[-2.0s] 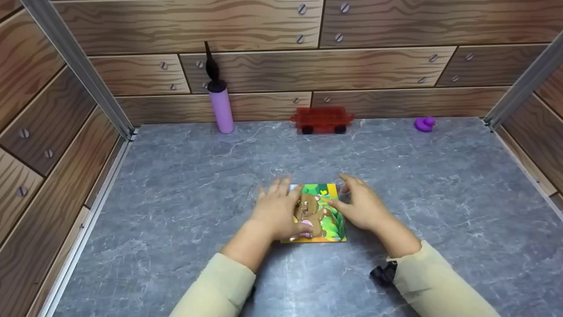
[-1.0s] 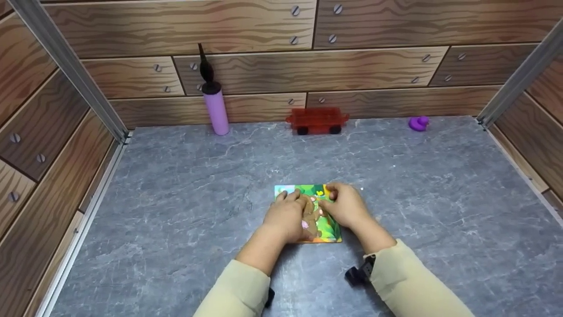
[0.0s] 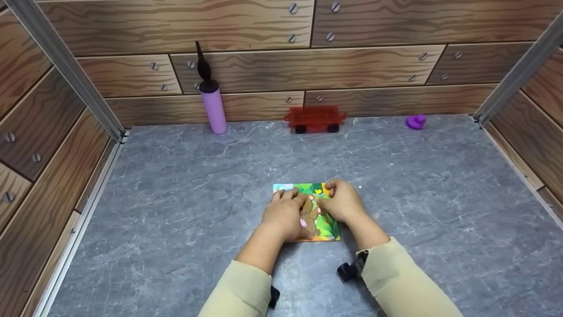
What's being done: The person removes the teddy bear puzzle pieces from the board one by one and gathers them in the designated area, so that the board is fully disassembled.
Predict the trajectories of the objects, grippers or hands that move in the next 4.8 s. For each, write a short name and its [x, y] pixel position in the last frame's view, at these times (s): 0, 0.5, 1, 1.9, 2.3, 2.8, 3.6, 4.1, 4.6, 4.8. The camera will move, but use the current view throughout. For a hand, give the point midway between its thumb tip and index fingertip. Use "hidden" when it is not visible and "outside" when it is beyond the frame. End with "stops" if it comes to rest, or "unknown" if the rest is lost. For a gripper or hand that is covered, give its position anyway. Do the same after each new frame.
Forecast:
yellow flower corner puzzle piece: [320, 190] [320, 190] [319, 190] [320, 189] [324, 186] [333, 180] [342, 173] stops
right hand: [329, 196] [329, 195] [333, 196] [334, 194] [339, 187] [347, 180] [356, 175] stops

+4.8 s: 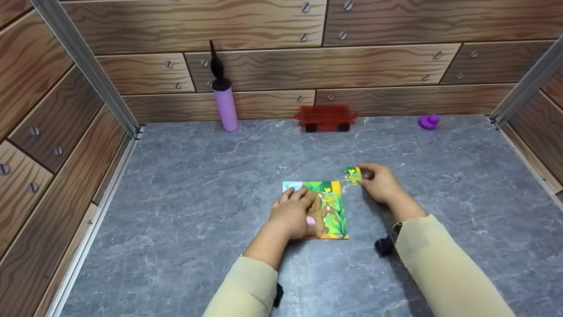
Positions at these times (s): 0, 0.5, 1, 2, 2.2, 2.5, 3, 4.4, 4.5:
bear head puzzle piece: [312, 188] [312, 188] [312, 188] [312, 188] [312, 188] [313, 189] [313, 189] [322, 180] [324, 179]
right hand: [365, 177] [366, 178] [334, 191] [327, 201] [327, 201] [326, 201] [327, 200] [335, 182] [338, 181]

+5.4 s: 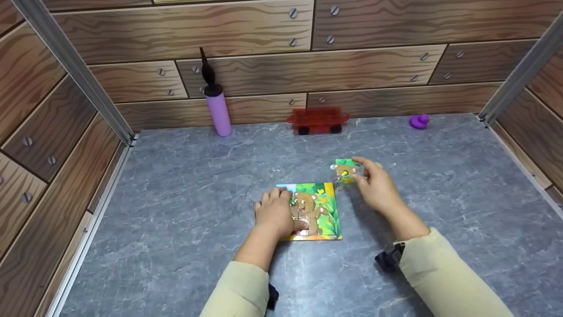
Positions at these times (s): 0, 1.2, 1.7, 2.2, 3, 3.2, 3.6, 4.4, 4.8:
bear head puzzle piece: [345, 168] [373, 162] [377, 166] [374, 169] stops
right hand: [359, 171] [386, 166] [389, 170] [386, 171] [384, 174] [385, 174] [384, 176] [326, 192] [309, 204]

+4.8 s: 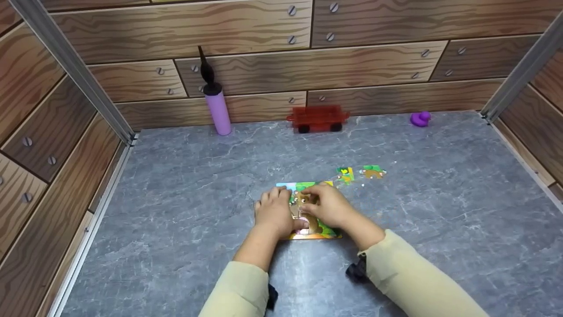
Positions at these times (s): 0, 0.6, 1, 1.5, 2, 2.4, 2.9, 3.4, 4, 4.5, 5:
blue sky corner puzzle piece: [288, 186] [288, 186] [288, 186] [288, 186] [287, 192] [288, 193] [288, 192] [288, 193] [291, 192] [321, 181] [334, 176]
right hand: [309, 203] [303, 202] [302, 203] [302, 203] [302, 203] [302, 203] [302, 204] [300, 206] [309, 200] [335, 188] [350, 181]

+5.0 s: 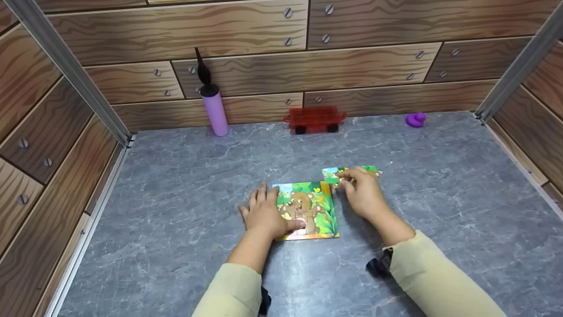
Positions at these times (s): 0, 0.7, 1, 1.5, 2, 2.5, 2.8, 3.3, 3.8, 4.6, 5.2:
blue sky corner puzzle piece: [331, 176] [359, 163] [367, 161] [384, 160] [394, 161] [394, 168] stops
right hand: [346, 181] [374, 170] [382, 168] [399, 167] [408, 168] [407, 173] [407, 175] [408, 175] [401, 169] [348, 190] [333, 203]

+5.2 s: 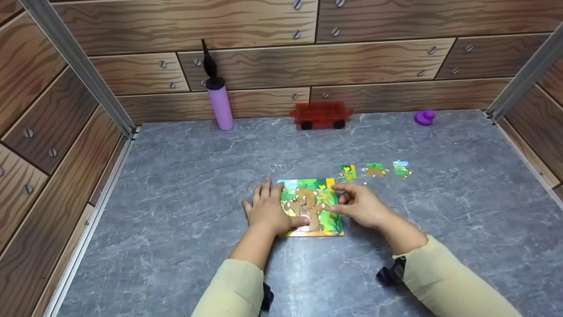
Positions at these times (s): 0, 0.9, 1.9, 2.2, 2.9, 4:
left hand: [304, 203] [306, 204] [321, 213] stops

